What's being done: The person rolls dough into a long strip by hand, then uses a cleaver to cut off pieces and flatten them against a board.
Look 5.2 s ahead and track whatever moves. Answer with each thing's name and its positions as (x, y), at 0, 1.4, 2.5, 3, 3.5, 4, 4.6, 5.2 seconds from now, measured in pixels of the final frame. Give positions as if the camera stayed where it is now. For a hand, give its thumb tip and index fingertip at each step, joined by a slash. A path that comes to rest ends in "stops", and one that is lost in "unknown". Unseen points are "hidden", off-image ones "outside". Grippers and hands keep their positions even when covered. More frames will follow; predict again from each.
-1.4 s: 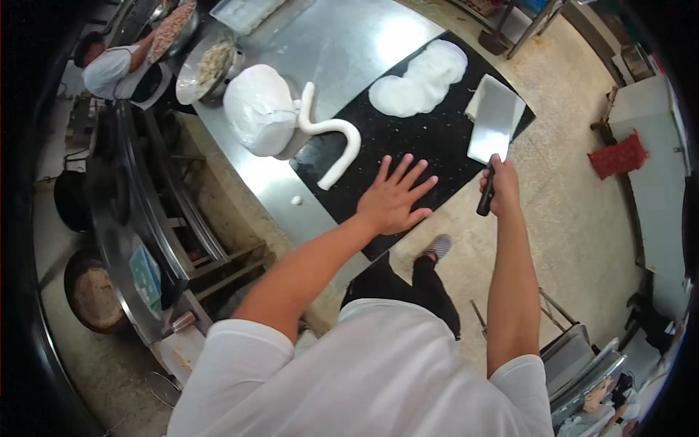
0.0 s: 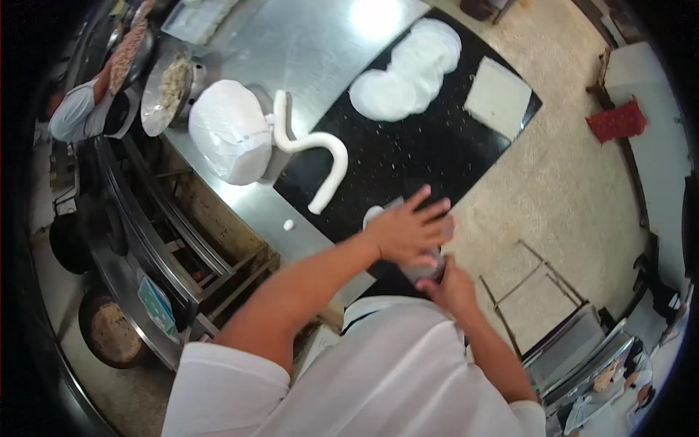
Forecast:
steel cleaver with black handle: (421, 262) (415, 261) (383, 197) (467, 202) (495, 148) (340, 227) (546, 131) (417, 234)
round dough wrapper: (374, 216) hidden (388, 223) (374, 101) stops
left hand: (430, 256)/(452, 227) (431, 239)/(448, 200) (386, 224)/(382, 205) (347, 95)/(334, 88) (328, 207)/(310, 201) (316, 224)/(308, 219) (437, 228)/(443, 190) (431, 226)/(446, 189)
right hand: (420, 282)/(444, 258) (422, 274)/(439, 251) (417, 239)/(428, 226) (500, 238)/(505, 229) (493, 183)/(490, 186) (380, 259)/(383, 253) (534, 169)/(523, 171) (428, 240)/(436, 234)

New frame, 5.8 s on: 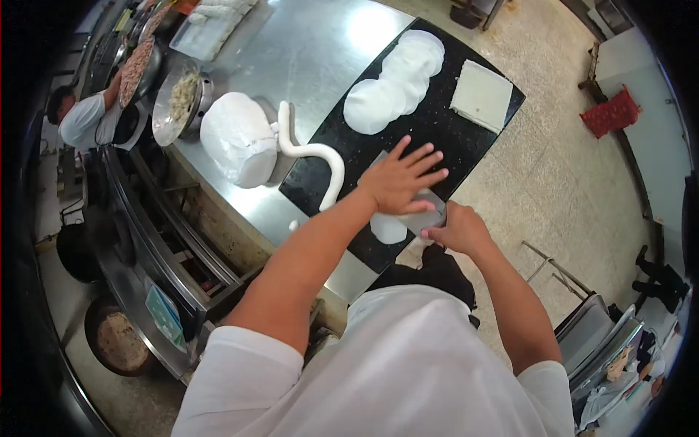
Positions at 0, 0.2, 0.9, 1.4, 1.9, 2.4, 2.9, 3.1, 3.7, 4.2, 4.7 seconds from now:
steel cleaver with black handle: (421, 210) (419, 254) (436, 214) (441, 219) (439, 218) (430, 273) (407, 230) (439, 216) (481, 136) (340, 226) (490, 214)
round dough wrapper: (388, 227) (388, 227) (388, 227) (388, 227) (388, 227) (386, 224) (390, 209) (381, 142) (361, 108) stops
left hand: (431, 205)/(445, 169) (428, 248)/(446, 215) (448, 206)/(460, 173) (457, 211)/(471, 178) (452, 213)/(472, 181) (405, 217)/(394, 202) (391, 209)/(393, 198) (358, 123)/(352, 113) (335, 209)/(317, 203) (317, 223)/(310, 215) (410, 227)/(412, 195)
right hand: (427, 239)/(446, 216) (425, 268)/(441, 245) (442, 232)/(462, 210) (448, 236)/(467, 213) (444, 234)/(463, 214) (442, 310)/(458, 295) (431, 251)/(441, 232) (472, 245)/(478, 229) (481, 165)/(479, 170) (382, 256)/(384, 251) (499, 258)/(495, 256)

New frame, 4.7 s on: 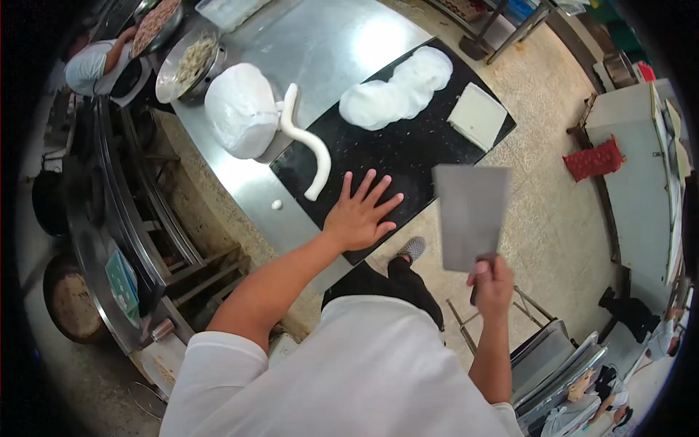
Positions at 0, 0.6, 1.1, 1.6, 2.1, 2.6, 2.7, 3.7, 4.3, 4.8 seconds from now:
steel cleaver with black handle: (472, 219) (387, 260) (392, 261) (398, 257) (403, 262) (405, 258) (412, 241) (401, 260) (379, 233) (503, 144)
round dough wrapper: hidden hidden (369, 200) (369, 200) (369, 200) (369, 200) (369, 200) (375, 221) (374, 220) (362, 106)
left hand: (392, 223)/(399, 194) (400, 242)/(417, 211) (403, 250)/(426, 225) (408, 246)/(432, 223) (416, 254)/(436, 229) (420, 238)/(437, 211) (429, 239)/(447, 214) (404, 218)/(391, 200) (381, 199)/(381, 181) (321, 149)/(295, 130)
right hand: (476, 259)/(472, 259) (397, 266)/(402, 259) (393, 277)/(410, 255) (396, 267)/(415, 254) (400, 277)/(422, 256) (402, 268)/(417, 252) (412, 266)/(431, 252) (403, 299)/(426, 284) (398, 250)/(409, 237) (500, 178)/(494, 181)

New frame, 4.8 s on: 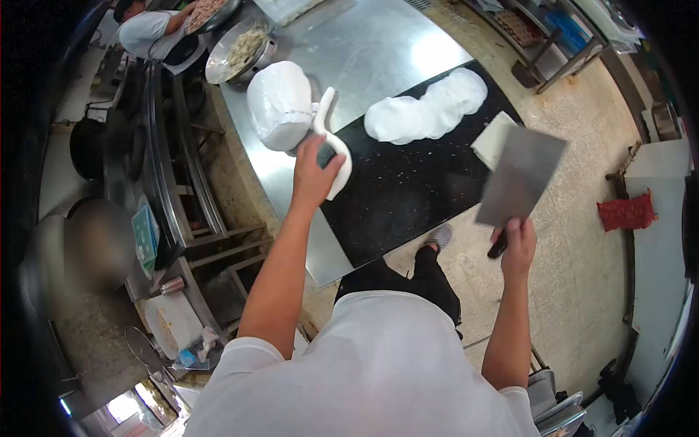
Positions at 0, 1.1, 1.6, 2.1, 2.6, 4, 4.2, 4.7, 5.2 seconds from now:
steel cleaver with black handle: (520, 180) (402, 254) (496, 175) (411, 231) (409, 234) (419, 259) (426, 229) (421, 222) (429, 227)
left hand: (343, 155)/(322, 133) (355, 247)/(357, 231) (424, 228)/(435, 195) (429, 217)/(449, 189) (424, 234)/(446, 206) (437, 258)/(461, 236) (447, 224)/(468, 197) (440, 220)/(461, 192) (451, 227)/(475, 202)
right hand: (509, 214)/(504, 216) (414, 296)/(420, 295) (494, 196)/(487, 205) (417, 238)/(428, 235) (410, 254)/(434, 242) (415, 277)/(443, 262) (423, 249)/(448, 236) (420, 241)/(444, 232) (427, 250)/(456, 238)

